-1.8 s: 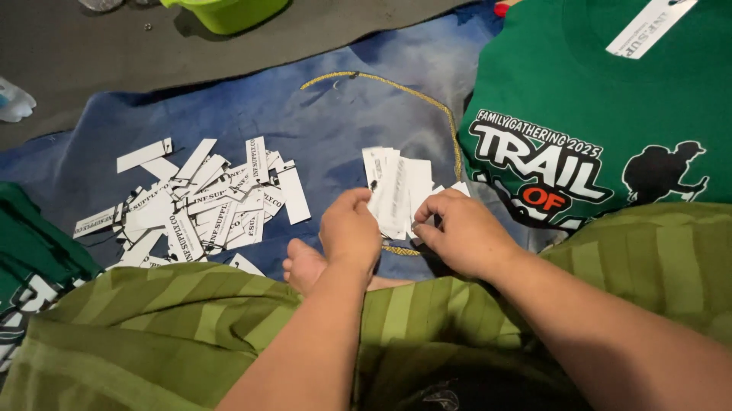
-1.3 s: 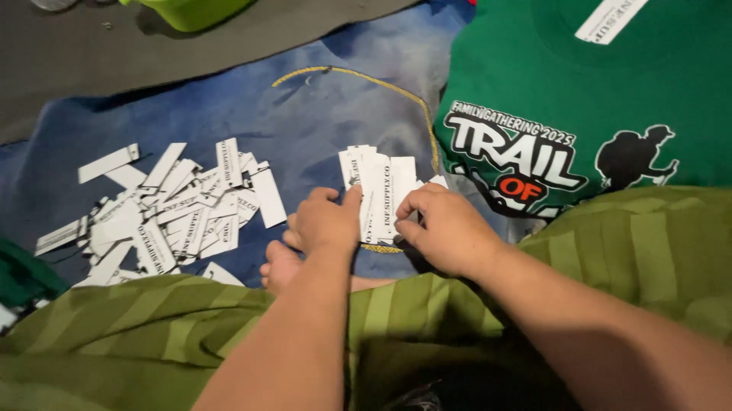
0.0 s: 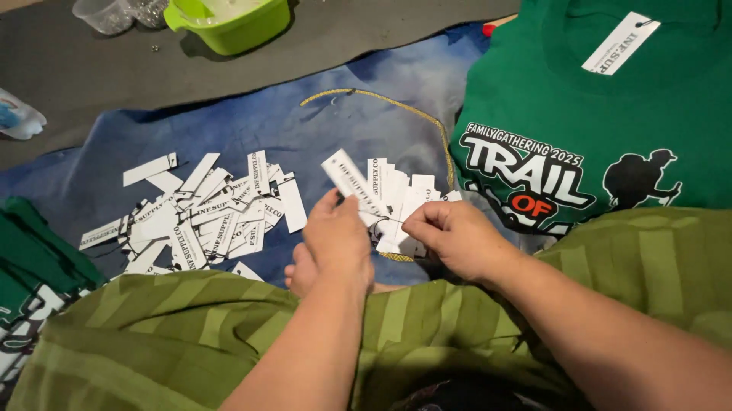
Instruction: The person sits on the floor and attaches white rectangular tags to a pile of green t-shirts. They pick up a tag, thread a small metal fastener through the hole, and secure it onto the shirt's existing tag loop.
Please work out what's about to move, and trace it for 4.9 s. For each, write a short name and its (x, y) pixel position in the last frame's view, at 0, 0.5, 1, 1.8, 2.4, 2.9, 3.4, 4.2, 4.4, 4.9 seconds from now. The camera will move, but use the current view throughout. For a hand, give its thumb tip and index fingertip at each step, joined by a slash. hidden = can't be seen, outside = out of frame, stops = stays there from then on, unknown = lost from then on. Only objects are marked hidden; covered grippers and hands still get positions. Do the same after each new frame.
white rectangular hang tag: (356, 187) (365, 209) (407, 240) (405, 238) (404, 246) (398, 267) (406, 279) (365, 242) (389, 258) (387, 254)
black string fastener: (387, 217) (423, 217) hidden hidden hidden hidden (396, 213) (360, 206) (392, 209) (388, 214)
left hand: (352, 198)/(337, 192) (365, 216)/(360, 206) (403, 240)/(402, 207) (400, 246)/(408, 212) (398, 227)/(411, 208) (409, 232)/(415, 234) (400, 225)/(402, 227) (360, 203)/(366, 200) (399, 221)/(404, 220) (395, 218)/(401, 217)
right hand: (410, 228)/(408, 238) (475, 157)/(484, 178) (415, 216)/(407, 201) (428, 203)/(432, 210) (422, 216)/(421, 218) (415, 225)/(411, 218) (409, 231)/(414, 244) (465, 223)/(459, 215) (414, 204)/(415, 178) (409, 224)/(406, 231)

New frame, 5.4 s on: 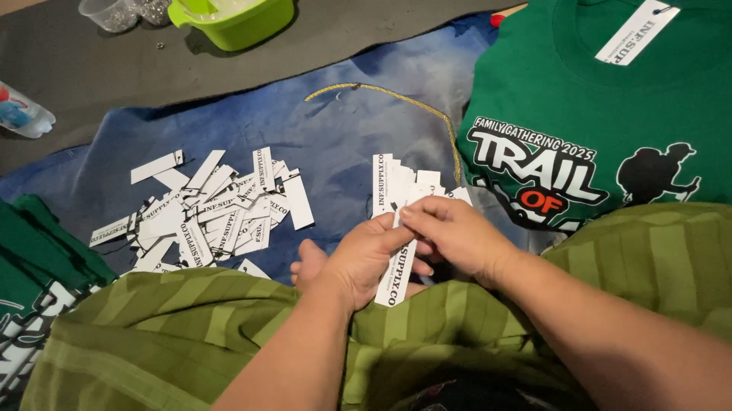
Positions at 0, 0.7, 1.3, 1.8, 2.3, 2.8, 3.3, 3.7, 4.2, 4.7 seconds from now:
white rectangular hang tag: (398, 259) (398, 274) (395, 253) (398, 250) (406, 256) (400, 254) (398, 251) (402, 250) stops
left hand: (415, 220)/(415, 227) (418, 236)/(421, 238) (402, 214)/(389, 210) (402, 210)/(404, 221) (403, 205)/(410, 221) (399, 207)/(399, 217) (396, 211)/(408, 220) (395, 210)/(404, 214) (406, 206)/(424, 221) (410, 215)/(418, 223)
right hand: (405, 216)/(401, 228) (395, 220)/(385, 239) (411, 218)/(415, 226) (413, 216)/(411, 218) (412, 222)/(408, 225) (416, 217)/(412, 220) (421, 223)/(419, 228) (413, 223)/(410, 225) stops

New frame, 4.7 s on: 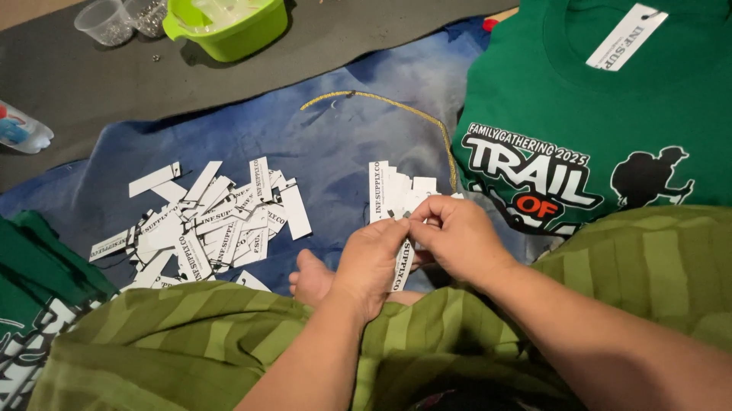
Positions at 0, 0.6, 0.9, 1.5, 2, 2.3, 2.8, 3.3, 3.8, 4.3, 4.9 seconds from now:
left hand: (405, 221)/(414, 228) (396, 219)/(399, 224) (395, 210)/(411, 223) (396, 213)/(403, 230) (394, 209)/(410, 222) (390, 214)/(401, 225) (410, 213)/(412, 225) (400, 218)/(399, 221) stops
right hand: (405, 233)/(403, 234) (411, 227)/(407, 229) (411, 222)/(408, 225) (418, 221)/(413, 224) (406, 229)/(406, 230) (415, 223)/(419, 224) (417, 209)/(415, 213) (408, 226)/(405, 219) (406, 232)/(410, 235) (408, 233)/(413, 235) (411, 220)/(419, 227)

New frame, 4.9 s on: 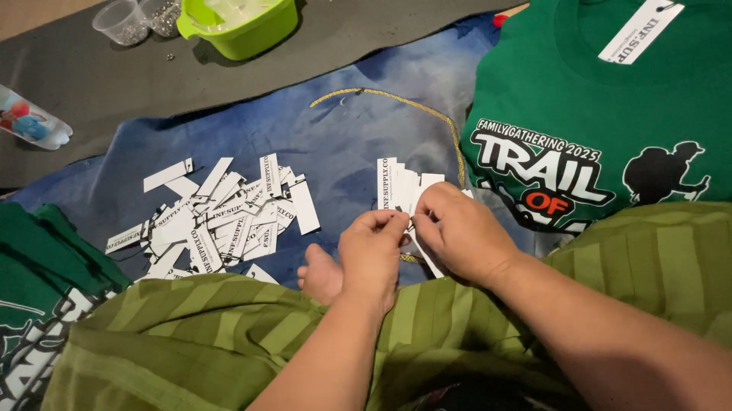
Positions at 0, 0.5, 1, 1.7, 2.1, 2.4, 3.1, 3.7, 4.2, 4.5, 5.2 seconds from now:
white rectangular hang tag: (424, 249) (417, 249) (301, 190) (263, 206) stops
black string fastener: hidden hidden hidden hidden hidden hidden (363, 209) (381, 231) (410, 227) (423, 203) (430, 194)
left hand: (405, 216)/(404, 216) (407, 234)/(410, 229) (291, 199)/(285, 195) (387, 234)/(371, 228) (369, 227)/(363, 229) (364, 212)/(367, 219) (363, 213)/(361, 211) (355, 201)/(352, 189) (411, 222)/(411, 205) (402, 221)/(398, 200) (388, 227)/(392, 225)
right hand: (419, 215)/(427, 223) (418, 215)/(420, 221) (421, 214)/(421, 205) (423, 251)/(421, 236) (423, 247)/(421, 236) (422, 234)/(418, 222) (422, 232)/(418, 223) (414, 231)/(405, 236) (413, 241)/(409, 235) (452, 189)/(440, 194) (475, 160)/(450, 166)

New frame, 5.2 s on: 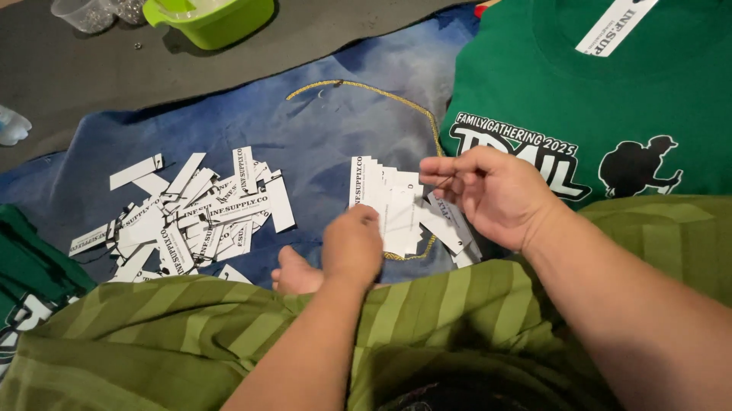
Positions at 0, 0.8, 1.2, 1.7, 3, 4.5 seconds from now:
white rectangular hang tag: (397, 219) (391, 202) (401, 214) (411, 239) hidden (416, 243)
black string fastener: (412, 192) (417, 198) (411, 201) (403, 209) hidden (386, 208)
left hand: (372, 224)/(376, 222) (397, 222)/(393, 231) (409, 222)/(403, 241) (388, 201)/(389, 200) (396, 220)/(398, 207) (360, 213)/(367, 208)
right hand: (456, 157)/(432, 163) (430, 200)/(433, 196) (422, 207)/(419, 207) (416, 222)/(416, 226) (415, 211)/(426, 215) (410, 201)/(422, 220)

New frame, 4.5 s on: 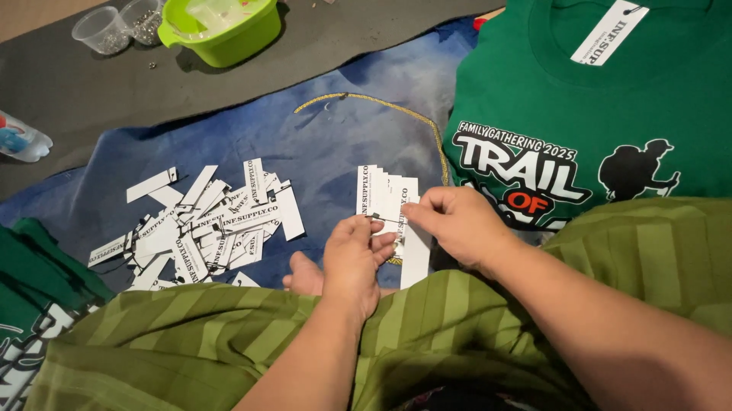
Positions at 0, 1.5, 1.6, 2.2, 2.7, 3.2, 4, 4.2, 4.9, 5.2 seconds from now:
white rectangular hang tag: (416, 251) (392, 260) (392, 260) (389, 260) (391, 261) (391, 260) (392, 258) (401, 239) (400, 254) (401, 256)
black string fastener: (385, 218) (393, 219) (393, 219) (387, 218) (386, 220) (385, 220) (392, 221) (402, 206) (394, 217) (390, 222)
left hand: (361, 223)/(368, 218) (391, 221)/(397, 222) (391, 222)/(397, 222) (383, 222)/(387, 225) (387, 224)/(391, 225) (385, 224)/(389, 223) (386, 224)/(384, 218) (389, 224)/(382, 214) (388, 210)/(397, 209) (385, 221)/(392, 212)
right hand: (409, 210)/(421, 229) (404, 203)/(395, 216) (403, 203)/(394, 218) (402, 223)/(399, 230) (407, 223)/(404, 231) (410, 226)/(406, 230) (403, 226)/(402, 229) (412, 208)/(412, 212) (397, 222)/(391, 225) (401, 224)/(398, 221)

